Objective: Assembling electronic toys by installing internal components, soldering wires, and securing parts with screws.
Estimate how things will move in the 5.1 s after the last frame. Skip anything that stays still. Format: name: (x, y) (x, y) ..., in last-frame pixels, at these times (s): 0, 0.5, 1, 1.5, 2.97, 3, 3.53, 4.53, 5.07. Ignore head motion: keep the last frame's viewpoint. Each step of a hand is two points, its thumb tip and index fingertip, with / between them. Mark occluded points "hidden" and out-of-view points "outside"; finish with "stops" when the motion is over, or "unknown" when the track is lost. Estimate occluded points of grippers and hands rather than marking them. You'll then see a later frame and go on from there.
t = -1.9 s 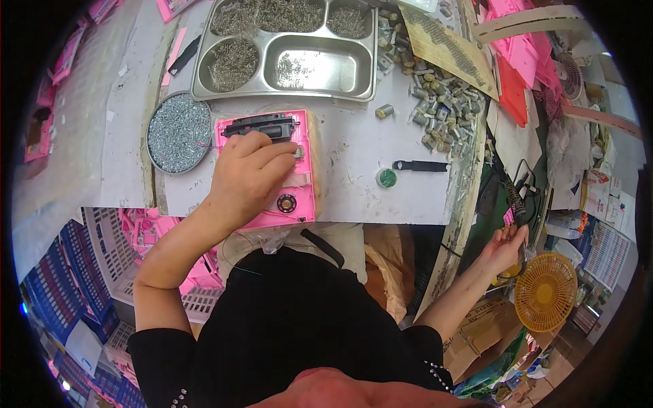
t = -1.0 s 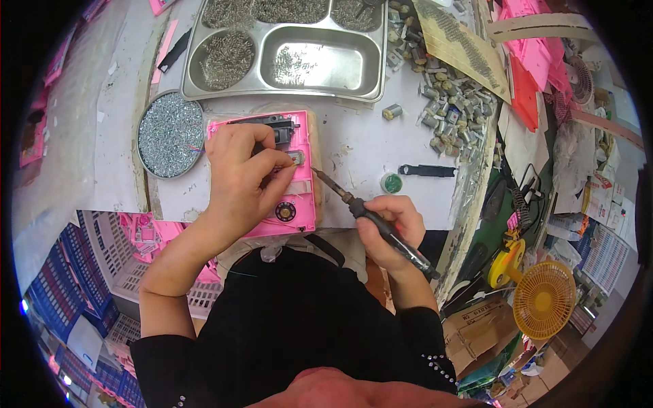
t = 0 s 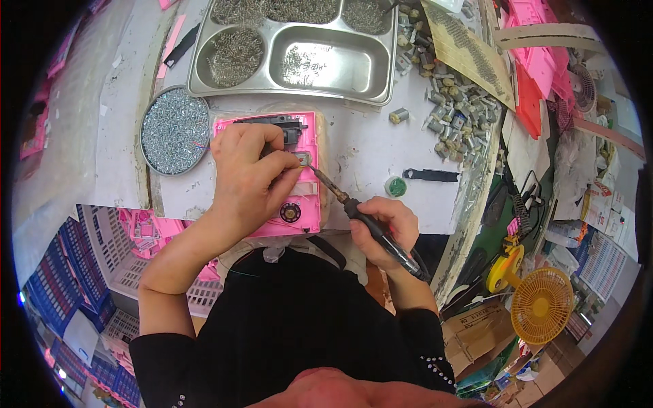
black soldering iron: (373, 225) (374, 226) (383, 222) (374, 218) (383, 213) (388, 213) (374, 191) (310, 130) (305, 140)
thin yellow wire: (303, 165) (304, 165) hidden hidden hidden hidden (266, 155) (269, 148) (269, 154)
left hand: (291, 172)/(289, 165) (291, 170)/(288, 166) (293, 171)/(289, 165) (295, 162)/(294, 155) (298, 173)/(290, 158) (297, 178)/(289, 159) (252, 159)/(248, 150) (264, 153)/(266, 149) (267, 159)/(265, 158)
right hand: (349, 223)/(363, 204) (351, 223)/(364, 205) (359, 222)/(375, 203) (349, 214)/(364, 196) (363, 212)/(377, 195) (367, 213)/(380, 195) (345, 199)/(367, 168) (273, 143)/(280, 97) (279, 153)/(281, 113)

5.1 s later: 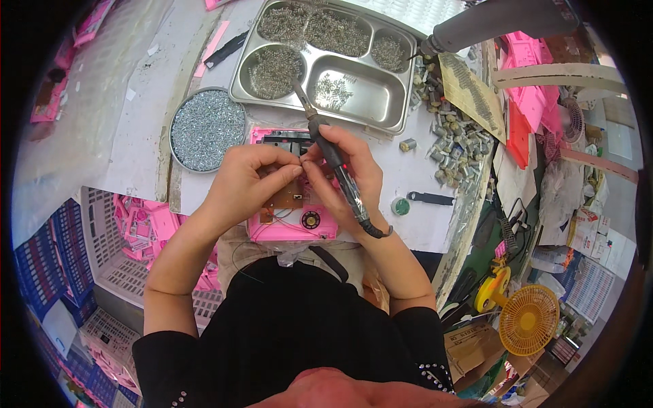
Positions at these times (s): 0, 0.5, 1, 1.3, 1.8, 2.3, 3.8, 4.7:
black soldering iron: (332, 157) (331, 154) (380, 171) (376, 200) (364, 218) (364, 219) (376, 217) (399, 218)
left hand: (297, 169)/(294, 169) (296, 169)/(292, 165) (295, 178)/(296, 175) (294, 169)/(286, 166) (291, 168)/(285, 165) (292, 168)/(286, 164) (292, 165)/(286, 162) (314, 207)/(322, 194)
right hand: (309, 165)/(320, 130) (307, 165)/(319, 128) (351, 175)/(375, 144) (354, 200)/(371, 181) (345, 214)/(356, 197) (347, 213)/(351, 202) (358, 215)/(367, 199) (383, 215)/(395, 202)

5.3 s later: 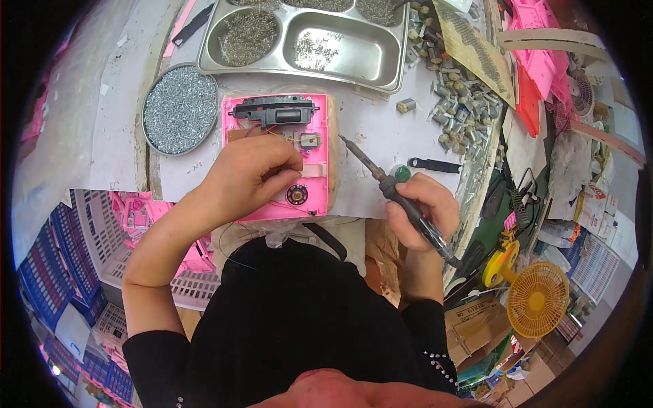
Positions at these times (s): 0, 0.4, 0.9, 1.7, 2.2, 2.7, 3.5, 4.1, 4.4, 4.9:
black soldering iron: (404, 204) (391, 219) (371, 209) (373, 206) (372, 210) (370, 209) (542, 290) (522, 212) stops
left hand: (293, 175)/(292, 168) (287, 182)/(288, 175) (286, 184)/(287, 178) (289, 185)/(287, 180) (287, 186)/(288, 180) (288, 189)/(288, 182) (282, 187)/(289, 179) (268, 192)/(278, 170) (274, 195)/(285, 179) (275, 198)/(289, 175)
right hand: (386, 202)/(401, 186) (373, 222)/(380, 205) (355, 218)/(355, 201) (364, 216)/(366, 198) (361, 221)/(363, 202) (355, 219)/(357, 201) (529, 269)/(530, 274) (505, 237)/(503, 224) (443, 195)/(451, 182) (342, 148)/(346, 141)

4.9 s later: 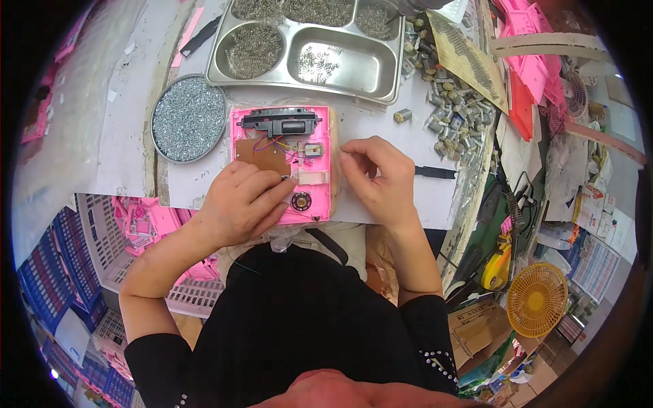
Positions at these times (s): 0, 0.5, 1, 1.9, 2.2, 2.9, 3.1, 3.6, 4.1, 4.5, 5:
pink plastic back cover: hidden hidden hidden hidden hidden (538, 69) (542, 81) (542, 79) (549, 176) (292, 124) (283, 160)
left hand: (279, 204)/(293, 182) (278, 203)/(288, 182) (294, 181)/(305, 148) (301, 183)/(315, 150) (296, 180)/(304, 154) (283, 180)/(294, 157) (281, 185)/(295, 161) (279, 190)/(293, 166) (286, 180)/(295, 152) (263, 162)/(236, 92) (253, 184)/(238, 130)
right hand: (343, 157)/(346, 150) (333, 157)/(338, 152) (314, 152)/(331, 153) (326, 165)/(325, 153) (326, 147)/(334, 152) (453, 86)/(450, 86) (526, 81)/(544, 93) (548, 86)/(551, 96) (538, 205)/(536, 187) (350, 161)/(366, 120) (324, 195)/(335, 157)

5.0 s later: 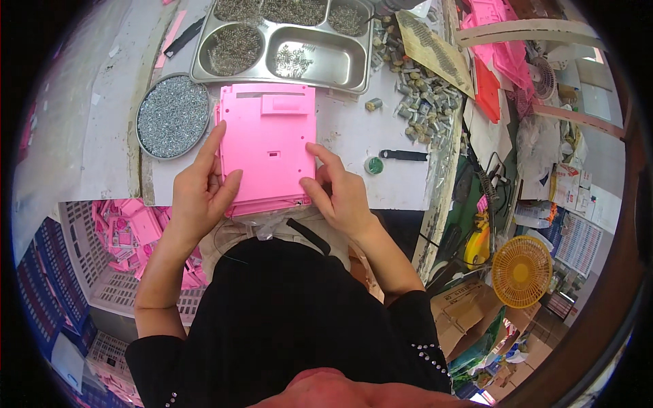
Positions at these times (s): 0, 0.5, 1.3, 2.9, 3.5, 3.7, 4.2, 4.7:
left hand: (236, 176)/(220, 124) (239, 182)/(226, 130) (228, 182)/(217, 149) (173, 134)/(169, 129) (190, 135)/(187, 134) (218, 133)/(213, 134) (197, 109)/(186, 111) (170, 116)/(167, 114)
right hand: (304, 183)/(312, 145) (306, 198)/(311, 157) (298, 199)/(303, 153) (261, 108)/(254, 92) (180, 100)/(187, 93) (176, 80)/(188, 73) (321, 92)/(319, 95) (297, 102)/(291, 93)

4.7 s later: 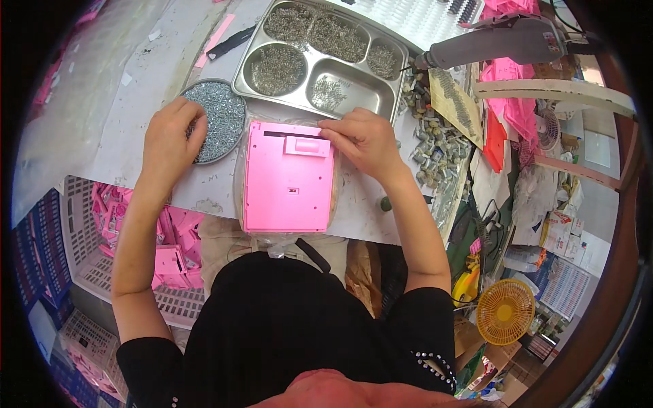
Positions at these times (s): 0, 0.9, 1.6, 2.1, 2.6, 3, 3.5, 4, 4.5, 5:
gray electric screwdriver: (496, 43) (496, 43) (496, 43) (496, 43) (496, 43) (496, 43) (496, 43) (496, 43) (469, 49) (444, 270)
left hand: (203, 119)/(200, 116) (245, 178)/(239, 177) (304, 184)/(311, 174) (310, 231)/(308, 231) (298, 255)/(295, 256) (228, 188)/(227, 186) (228, 202)/(224, 202) (225, 205)/(222, 204) (264, 223)/(263, 219) (294, 233)/(296, 224)
right hand: (327, 133)/(324, 124) (208, 103)/(221, 96) (384, 163)/(387, 160) (314, 236)/(327, 229) (303, 261)/(317, 253) (347, 213)/(351, 205) (334, 208)/(335, 201) (331, 206)/(333, 189) (458, 48)/(460, 25) (365, 296)/(377, 242)

